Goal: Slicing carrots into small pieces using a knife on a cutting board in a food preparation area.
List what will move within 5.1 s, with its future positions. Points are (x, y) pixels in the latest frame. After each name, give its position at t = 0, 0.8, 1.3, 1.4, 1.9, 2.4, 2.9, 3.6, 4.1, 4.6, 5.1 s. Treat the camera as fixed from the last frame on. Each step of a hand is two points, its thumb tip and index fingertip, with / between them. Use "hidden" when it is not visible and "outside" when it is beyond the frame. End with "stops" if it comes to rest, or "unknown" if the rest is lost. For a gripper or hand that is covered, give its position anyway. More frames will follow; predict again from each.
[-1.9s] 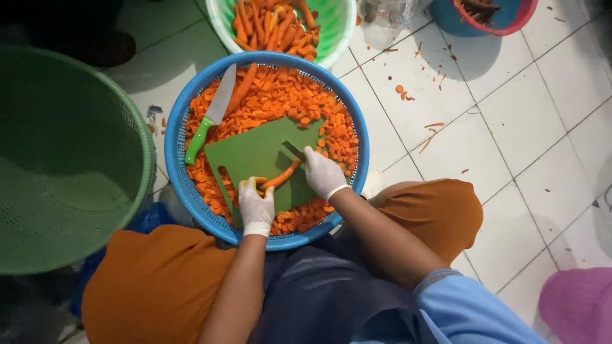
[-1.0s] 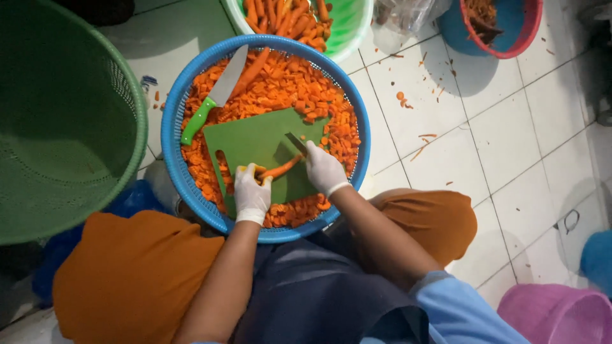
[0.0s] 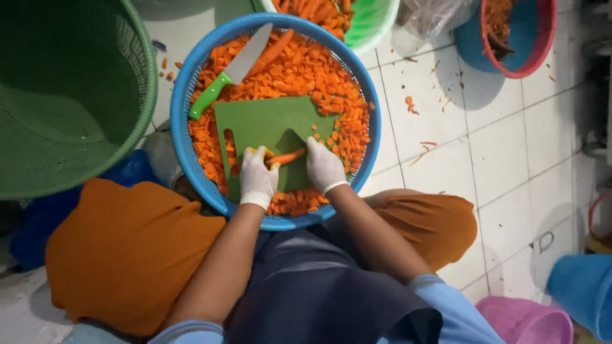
small dark-bladed knife: (300, 140) (301, 140) (294, 144) (297, 139) (296, 145) (291, 150) (296, 145) (291, 152) (290, 151) (292, 147) (286, 153)
right hand: (311, 154)/(309, 142) (310, 155)/(310, 143) (306, 156)/(304, 144) (308, 154)/(307, 141) (305, 158)/(304, 147) (302, 162)/(300, 149) (306, 162)/(305, 148) (302, 165)/(300, 153) (299, 165)/(298, 153) (300, 160)/(299, 149) (298, 166)/(295, 154)

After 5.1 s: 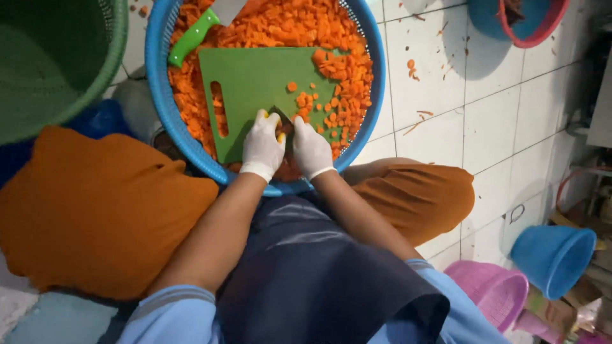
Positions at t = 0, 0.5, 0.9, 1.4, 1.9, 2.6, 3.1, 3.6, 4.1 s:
small dark-bladed knife: (287, 119) (293, 114) (296, 106) (284, 120) (283, 121) (329, 101) (398, 116) (394, 116) (388, 114)
thin carrot: (283, 131) (283, 130) (281, 127) (281, 130) (278, 131) (283, 124) outside hidden hidden
left hand: (282, 138)/(278, 130) (284, 138)/(277, 129) (285, 133)/(276, 129) (281, 136)/(275, 122) (281, 138)/(274, 118) (283, 137)/(284, 127) (375, 28)/outside (308, 106)/(315, 108) (323, 110)/(326, 67)
right hand: (298, 135)/(297, 121) (302, 132)/(302, 119) (300, 124)/(302, 113) (295, 134)/(294, 122) (296, 139)/(295, 126) (330, 118)/(334, 111) (403, 136)/(401, 132) (397, 135)/(395, 130) (393, 130)/(387, 129)

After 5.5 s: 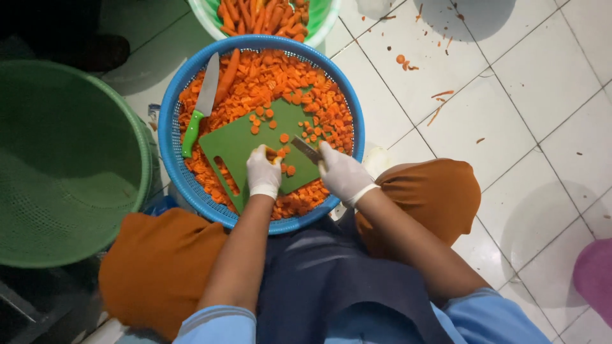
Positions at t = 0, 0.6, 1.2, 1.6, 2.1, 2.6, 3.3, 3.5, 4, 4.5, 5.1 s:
small dark-bladed knife: (308, 151) (273, 149) (276, 133) (279, 133) (275, 159) (283, 149) (269, 108) (271, 92) (247, 105) (279, 122) (304, 171)
thick carrot: (228, 76) (228, 76) (228, 76) (228, 76) (228, 76) (228, 76) (228, 76) (228, 76) (258, 107) (294, 121) (283, 177)
small carrot chunk: (272, 154) (270, 156) (269, 158) (267, 158) (271, 165) (249, 157) hidden hidden hidden hidden hidden
left hand: (281, 161)/(273, 157) (274, 159)/(270, 157) (274, 160)/(269, 160) (271, 163)/(269, 164) (276, 169)/(270, 167) (258, 155)/(256, 156) (95, 96)/(88, 74) (57, 104)/(62, 81) (76, 98)/(81, 74) (87, 102)/(96, 83) (243, 110)/(245, 102)
right hand: (320, 164)/(322, 156) (285, 159)/(284, 151) (290, 145)/(286, 133) (289, 144)/(288, 139) (290, 168)/(288, 162) (293, 159)/(292, 151) (281, 107)/(278, 103) (286, 96)/(283, 92) (262, 106)/(258, 105) (301, 124)/(294, 120) (320, 174)/(315, 169)

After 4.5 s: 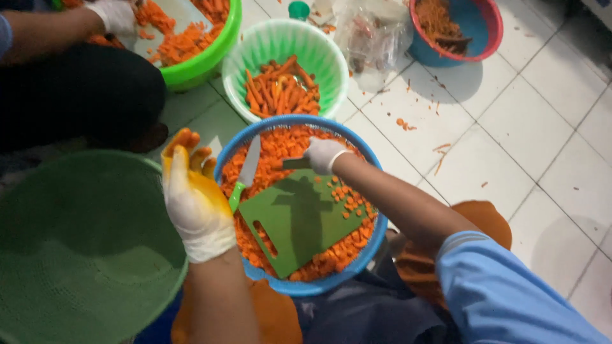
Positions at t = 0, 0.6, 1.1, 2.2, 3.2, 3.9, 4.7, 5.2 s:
small dark-bladed knife: (297, 163) (325, 204) (343, 175) (313, 102) (313, 172) (313, 171) (311, 176) (310, 180)
thick carrot: (308, 162) (343, 218) (329, 191) (305, 192) (276, 195) (271, 195) stops
left hand: (178, 149)/(183, 135) (277, 151)/(278, 145) (299, 212)/(291, 196) (298, 209)/(291, 198) (305, 208)/(295, 201) stops
right hand: (317, 162)/(310, 161) (340, 205)/(334, 202) (353, 181)/(350, 181) (316, 106)/(315, 93) (326, 178)/(323, 173) (324, 181)/(321, 170) (324, 185)/(319, 175) (322, 189)/(316, 177)

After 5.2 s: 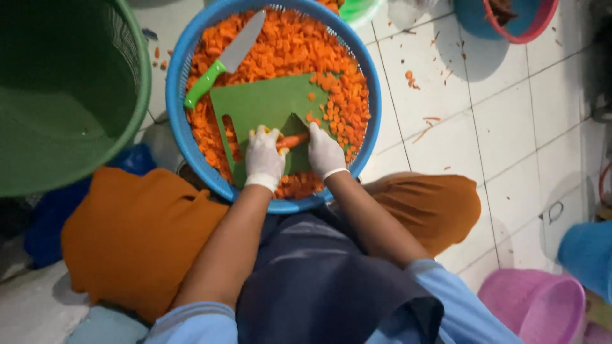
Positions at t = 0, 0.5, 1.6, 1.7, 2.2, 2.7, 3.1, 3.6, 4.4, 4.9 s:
small dark-bladed knife: (303, 125) (303, 132) (301, 136) (304, 130) (296, 136) (295, 143) (297, 132) (337, 113) (313, 127) (322, 122)
thick carrot: (288, 142) (287, 145) (291, 146) (292, 148) (290, 149) (288, 151) (288, 149) (291, 146) (279, 137) (273, 133)
left hand: (287, 153)/(280, 141) (288, 155)/(281, 143) (289, 157)/(282, 146) (290, 159)/(284, 148) (290, 159)/(284, 147) (288, 160)/(281, 144) (291, 159)/(282, 147) (288, 159)/(280, 148) (279, 150)/(269, 141) (269, 145)/(260, 137)
right hand: (312, 141)/(311, 125) (313, 145)/(311, 132) (309, 149)/(308, 141) (311, 146)/(310, 137) (307, 150)/(304, 137) (304, 154)/(302, 142) (305, 147)/(306, 136) (339, 128)/(340, 117) (318, 141)/(321, 132) (328, 137)/(329, 125)

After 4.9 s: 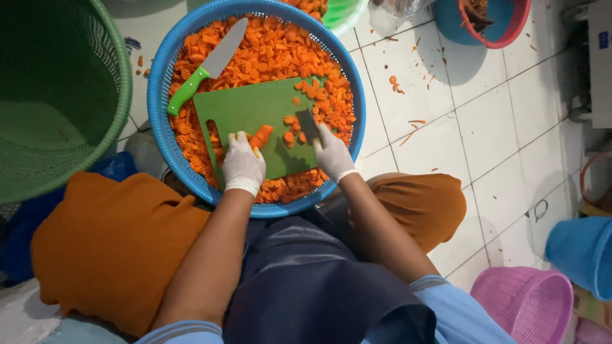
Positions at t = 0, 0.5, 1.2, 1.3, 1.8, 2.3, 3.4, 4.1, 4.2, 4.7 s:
small dark-bladed knife: (309, 126) (288, 131) (303, 110) (314, 102) (312, 119) (306, 118) (295, 127) (289, 133) (287, 134) (289, 127)
thick carrot: (260, 138) (261, 139) (260, 139) (261, 139) (259, 139) (260, 138) (263, 139) (278, 145) stops
left hand: (256, 150)/(247, 142) (256, 150)/(247, 142) (255, 149)/(248, 143) (256, 150)/(248, 143) (254, 150)/(247, 142) (256, 151)/(247, 142) (258, 151)/(252, 145) (272, 152)/(263, 147) stops
right hand: (315, 141)/(317, 129) (297, 145)/(297, 139) (310, 125)/(310, 121) (321, 116)/(319, 111) (319, 133)/(321, 122) (314, 134)/(315, 121) (305, 138)/(305, 132) (298, 153)/(302, 132) (298, 148)/(297, 133) (297, 141)/(296, 134)

